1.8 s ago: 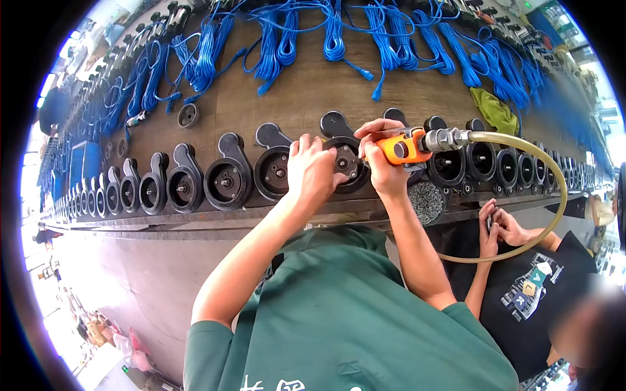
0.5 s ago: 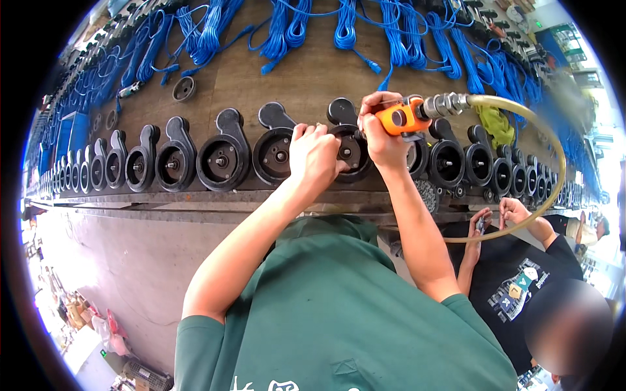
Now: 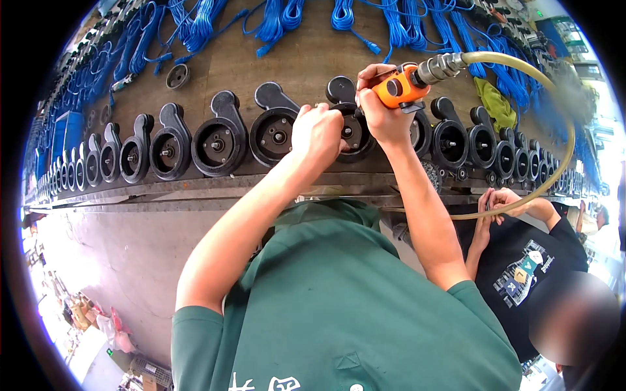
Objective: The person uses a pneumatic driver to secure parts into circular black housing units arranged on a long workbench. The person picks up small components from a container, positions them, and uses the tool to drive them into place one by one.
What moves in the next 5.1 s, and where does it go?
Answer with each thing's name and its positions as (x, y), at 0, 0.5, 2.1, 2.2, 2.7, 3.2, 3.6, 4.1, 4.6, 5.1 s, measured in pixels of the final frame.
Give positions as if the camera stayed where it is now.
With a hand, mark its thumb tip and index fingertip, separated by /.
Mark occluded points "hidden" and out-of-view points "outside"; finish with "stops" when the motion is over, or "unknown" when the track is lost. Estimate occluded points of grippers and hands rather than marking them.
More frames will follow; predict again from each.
orange pneumatic driver with air hose: (400, 86) (424, 102) (426, 134) (427, 110) (417, 101) (419, 89) (401, 95) (399, 104) (385, 109) (374, 110)
left hand: (342, 146)/(334, 130) (343, 143)/(334, 130) (348, 130)/(341, 116) (346, 158)/(335, 151) (338, 141)/(339, 152) (342, 146)/(341, 156) (341, 142)/(340, 154) (339, 140)/(336, 154) (341, 141)/(337, 153) (343, 138)/(338, 146)
right hand: (359, 88)/(363, 78) (381, 98)/(381, 77) (381, 123)/(386, 103) (387, 103)/(390, 85) (378, 95)/(380, 78) (381, 86)/(387, 73) (363, 96)/(366, 84) (355, 105)/(352, 85) (341, 113)/(342, 97) (333, 114)/(333, 97)

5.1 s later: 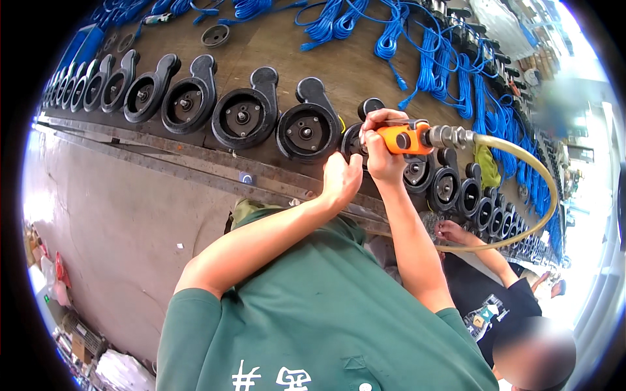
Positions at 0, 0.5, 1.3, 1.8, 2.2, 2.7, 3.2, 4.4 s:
orange pneumatic driver with air hose: (406, 139) (438, 181) (439, 172) (427, 179) (434, 168) (490, 220) (481, 206) (478, 176)
left hand: (355, 155)/(345, 162) (353, 155)/(343, 164) (354, 157)/(345, 166) (355, 160)/(347, 171) (358, 160)/(353, 170) (402, 175)/(415, 156) (399, 177)/(410, 153) (399, 178)/(396, 158)
right hand: (368, 130)/(374, 115) (408, 162)/(416, 145) (409, 151)/(421, 142) (391, 167)/(396, 157) (405, 157)/(413, 138) (478, 197)/(490, 186) (466, 185)/(478, 176) (459, 155)/(469, 150)

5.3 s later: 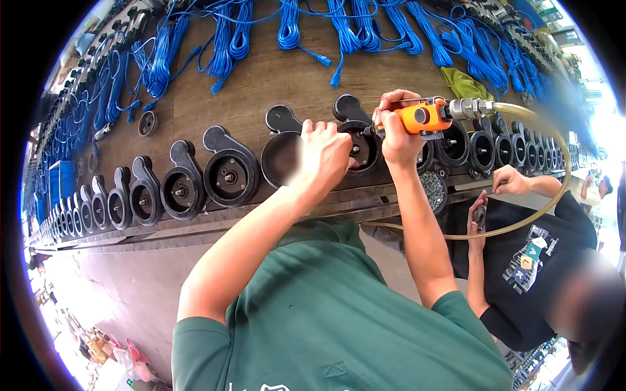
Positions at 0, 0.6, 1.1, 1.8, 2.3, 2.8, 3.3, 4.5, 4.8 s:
orange pneumatic driver with air hose: (423, 116) (425, 131) (435, 152) (424, 157) (404, 134) (394, 134) (405, 137) (390, 136) (382, 137)
left hand: (351, 163)/(340, 149) (352, 162)/(340, 149) (353, 162)/(340, 149) (351, 164)/(344, 140) (340, 174)/(328, 133) stops
right hand: (382, 110)/(389, 100) (385, 120)/(390, 104) (398, 145)/(401, 126) (386, 147)/(389, 125) (364, 128)/(368, 111) (350, 132)/(356, 117) (363, 132)/(366, 114) (348, 135)/(352, 119) (341, 139)/(346, 123)

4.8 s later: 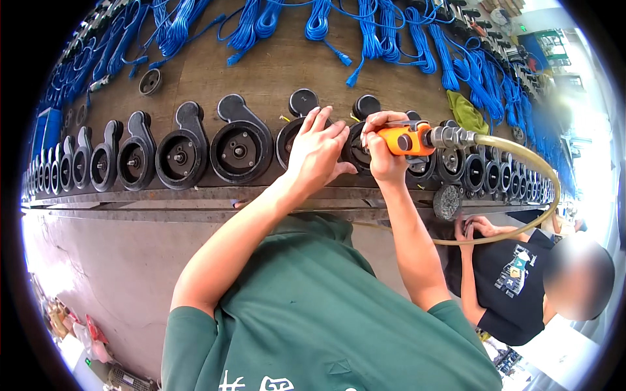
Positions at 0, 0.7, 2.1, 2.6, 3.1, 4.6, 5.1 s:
orange pneumatic driver with air hose: (407, 140) (443, 163) (435, 172) (447, 140) (433, 131) (448, 172) (445, 175)
left hand: (349, 168)/(347, 128) (350, 169)/(347, 128) (351, 170)/(352, 133) (355, 190)/(374, 162) (357, 187)/(374, 163) (351, 195)/(347, 192) (367, 166)/(364, 168)
right hand: (368, 133)/(376, 120) (413, 150)/(418, 132) (401, 158)/(409, 147) (415, 125)/(425, 113) (400, 121)/(407, 110) (416, 156)/(429, 144) (413, 162)/(422, 146)

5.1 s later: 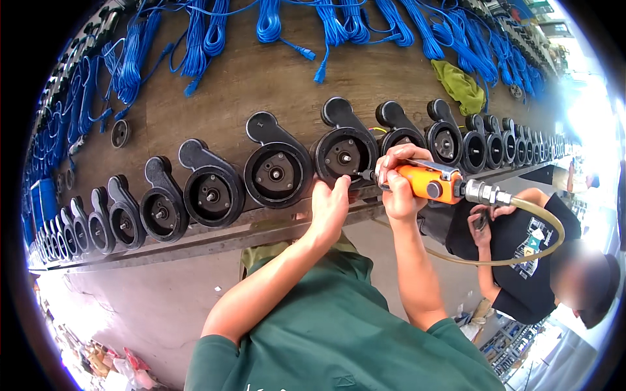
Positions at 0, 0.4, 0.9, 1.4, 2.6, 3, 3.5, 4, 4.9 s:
orange pneumatic driver with air hose: (431, 183) (432, 188) (421, 189) (422, 175) (413, 172) (483, 186) (475, 197) (488, 181) (475, 135)
left hand: (347, 176)/(346, 176) (349, 173)/(345, 182) (350, 177)/(347, 176) (344, 172)/(343, 167) outside outside (397, 169)/(393, 149) (394, 169)/(390, 140) (392, 165)/(384, 145)
right hand: (393, 173)/(400, 152) (391, 173)/(403, 156) (377, 173)/(386, 157) (374, 167)/(381, 149) (377, 173)/(376, 155) (455, 176)/(463, 160) (453, 184)/(460, 170) (464, 168)/(474, 155) (445, 127)/(453, 117)

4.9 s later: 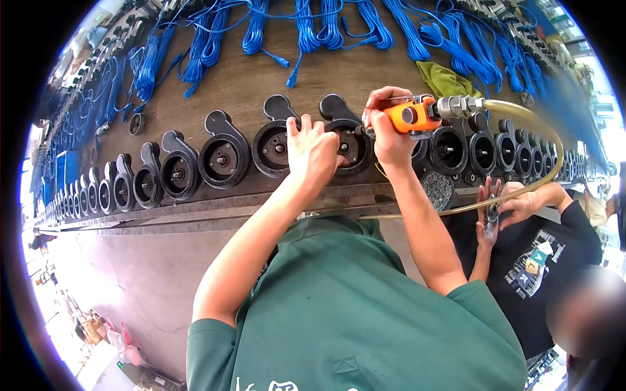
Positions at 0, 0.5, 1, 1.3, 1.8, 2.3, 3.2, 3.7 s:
orange pneumatic driver with air hose: (413, 115) (409, 109) (409, 102) (397, 97) (382, 95) (386, 100) (408, 138) (397, 131)
right hand: (371, 110)/(378, 97) (367, 105)/(374, 92) (368, 100)/(375, 87) (358, 100)/(365, 88) (347, 101)/(352, 92) (351, 102)/(354, 93) (370, 132)/(376, 118) (361, 131)/(365, 118)

